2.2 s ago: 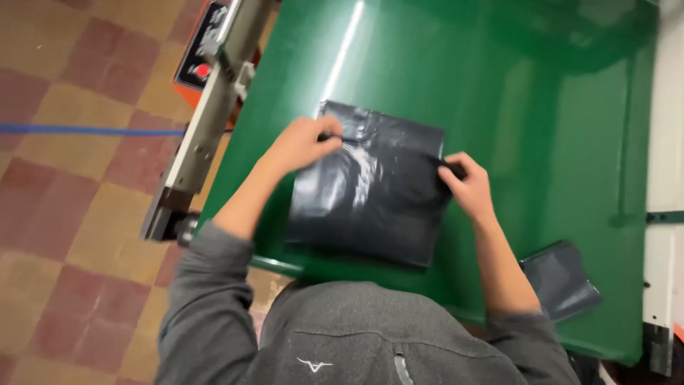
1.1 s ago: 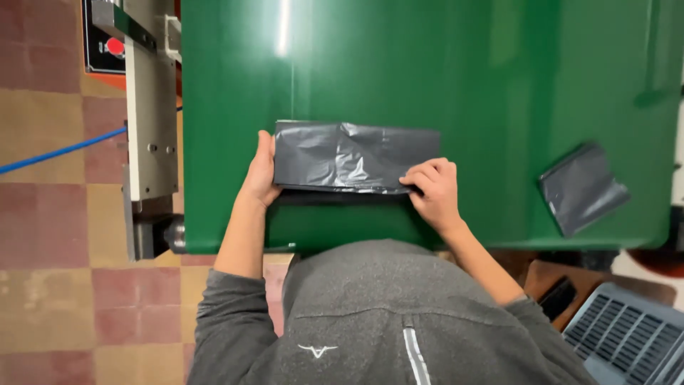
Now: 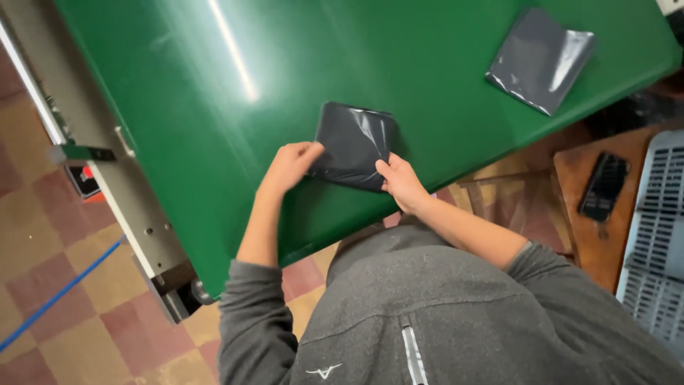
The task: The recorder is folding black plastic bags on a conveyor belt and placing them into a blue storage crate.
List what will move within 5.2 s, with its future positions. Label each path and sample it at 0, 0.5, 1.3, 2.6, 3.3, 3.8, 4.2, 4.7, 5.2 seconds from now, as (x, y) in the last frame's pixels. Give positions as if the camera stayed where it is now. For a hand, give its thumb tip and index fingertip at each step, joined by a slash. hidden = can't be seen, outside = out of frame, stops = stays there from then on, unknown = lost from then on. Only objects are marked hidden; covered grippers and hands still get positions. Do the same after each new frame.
black plastic bag: (354, 145) (401, 131) (533, 85) outside outside outside outside hidden hidden
black plastic bag: (541, 61) (541, 61) (560, 89) outside outside hidden hidden hidden hidden
black plastic bag: hidden hidden hidden (461, 49) (461, 49) (461, 49) (461, 49) (460, 86) (429, 67)
left hand: (312, 140)/(317, 162) (367, 141)/(359, 133) (504, 72)/(495, 64) (582, 193)/(589, 170) (554, 202)/(559, 182) (472, 178)/(478, 158) (452, 180)/(469, 158) (471, 199)/(475, 176) (372, 47)/(352, 38)
right hand: (378, 160)/(369, 153) (413, 151)/(414, 141) (537, 93)/(592, 50) outside outside outside (599, 150)/(625, 120) (576, 135)/(577, 122) outside

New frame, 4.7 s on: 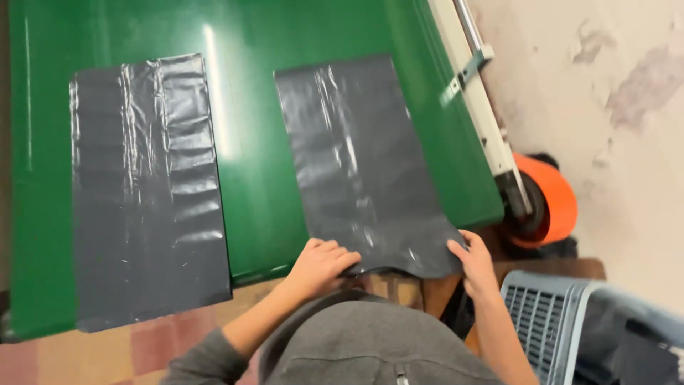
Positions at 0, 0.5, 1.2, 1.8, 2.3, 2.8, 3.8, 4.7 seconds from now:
black plastic bag: (363, 171) (348, 149) (353, 147) (358, 159) (371, 176) (368, 179) (356, 234) (356, 234)
black plastic bag: (150, 192) (150, 192) (150, 192) (150, 192) (150, 192) (150, 192) (132, 253) (210, 204)
left hand: (349, 274)/(357, 253) (301, 117)/(287, 104) (330, 136)/(319, 123) (298, 172)/(287, 163) (351, 235)/(347, 232) (343, 175)/(333, 181) (166, 366)/(121, 335) (119, 173)/(115, 167)
right hand: (449, 241)/(454, 230) (410, 80)/(388, 97) (378, 106)/(375, 94) (418, 172)/(409, 164) (360, 227)/(352, 210) (389, 196)/(382, 194) (226, 350)/(187, 322) (240, 148)/(242, 141)

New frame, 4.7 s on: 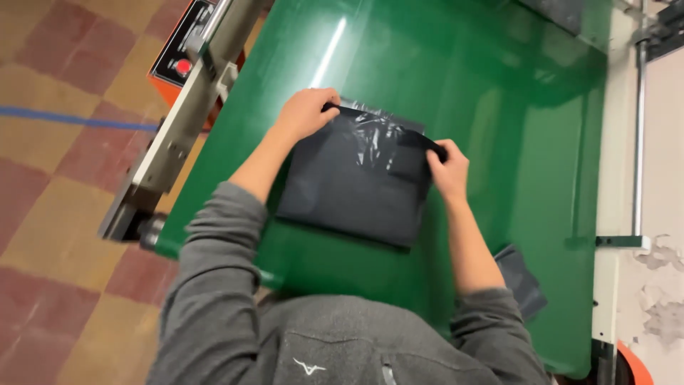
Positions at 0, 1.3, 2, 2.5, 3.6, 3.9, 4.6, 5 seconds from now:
black plastic bag: (520, 281) (520, 281) (520, 281) (520, 281) (562, 375) outside outside outside
black plastic bag: (358, 176) (351, 185) (354, 201) (412, 239) outside outside outside outside
left hand: (336, 113)/(334, 106) (294, 205)/(301, 186) (333, 160)/(322, 184) (398, 223)/(397, 213) (551, 355)/(567, 353) outside outside (416, 359)/(439, 341)
right hand: (430, 149)/(434, 144) (384, 224)/(383, 215) (359, 224)/(358, 213) (396, 253)/(411, 249) (538, 357)/(581, 338) outside outside outside

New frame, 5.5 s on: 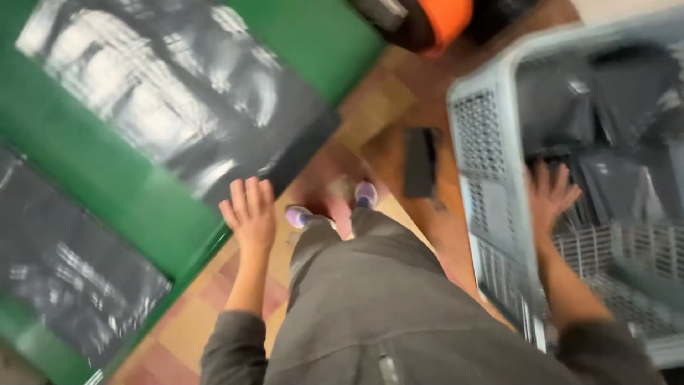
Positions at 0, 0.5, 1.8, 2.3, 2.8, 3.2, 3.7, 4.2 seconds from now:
black plastic bag: (176, 91) (191, 108) (203, 94) (199, 121) (197, 126) (223, 134) (236, 121) (212, 135)
left hand: (264, 194)/(263, 181) (260, 214)/(256, 206) (140, 103)/(113, 91) (119, 169)/(153, 145) (202, 185)/(196, 191) (180, 132)/(206, 153) (198, 122)/(195, 135) (154, 236)/(115, 233)
right hand: (525, 184)/(528, 168) (320, 208)/(303, 170) (189, 7)/outside (251, 100)/(235, 99) (228, 163)/(205, 151) (264, 177)/(248, 172) (266, 130)/(268, 124) (201, 163)/(177, 149)

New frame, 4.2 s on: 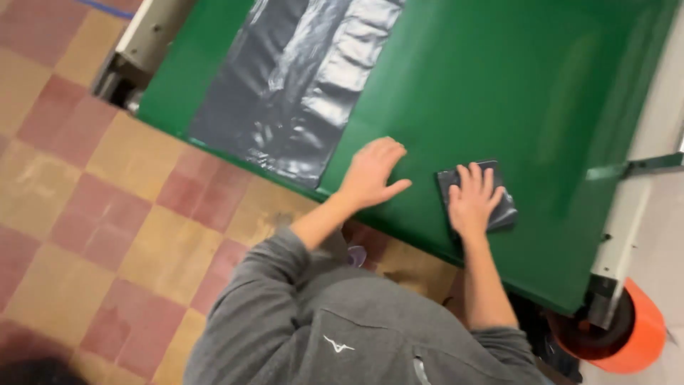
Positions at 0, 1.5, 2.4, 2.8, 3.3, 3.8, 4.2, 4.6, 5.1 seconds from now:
black plastic bag: (477, 197) (451, 228) (451, 228) (451, 228) (451, 228) (451, 228) (451, 228) (431, 231) (439, 314)
black plastic bag: (299, 70) (326, 93) (308, 83) (297, 97) (326, 123) (326, 119) (431, 209) (430, 226) (439, 301)
left hand: (406, 185)/(400, 151) (313, 0)/outside outside/(283, 22) (228, 106)/(232, 86) (303, 81)/(296, 111) (320, 94)/(309, 77) (422, 182)/(430, 169) (435, 209)/(437, 184) (445, 306)/(466, 308)
right hand: (451, 193)/(460, 172) (399, 64)/(405, 60) (341, 105)/(341, 98) (315, 147)/(315, 132) (290, 157)/(289, 144) (326, 137)/(323, 139) (434, 228)/(459, 234) (434, 244)/(470, 252) (432, 308)/(473, 298)

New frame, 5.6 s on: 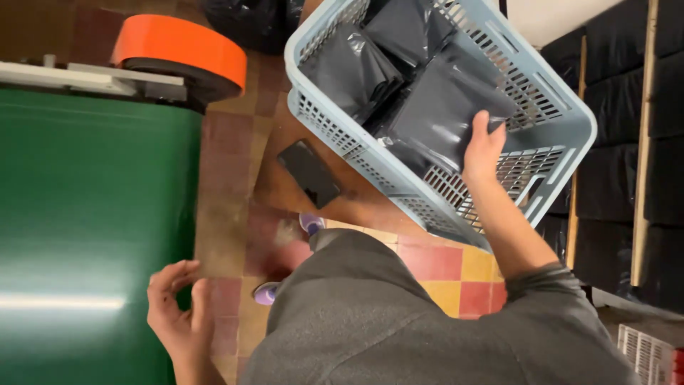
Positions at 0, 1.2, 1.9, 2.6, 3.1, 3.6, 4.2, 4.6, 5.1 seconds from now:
black plastic bag: (447, 115) (396, 142) hidden hidden hidden hidden hidden hidden hidden
black plastic bag: (447, 110) (392, 137) (307, 244) hidden hidden hidden hidden hidden hidden
black plastic bag: hidden (30, 271) (30, 271) (12, 273) (77, 221) (58, 222) (40, 233) (72, 241) (110, 233)
left hand: (206, 277)/(185, 265) (194, 303)/(158, 303) (160, 310)/(137, 300) outside outside outside outside outside (121, 300)/(120, 297)
right hand: (483, 111)/(486, 101) (364, 165)/(370, 131) (227, 270)/(193, 241) outside outside outside outside (68, 237)/(50, 243) (125, 298)/(93, 313)

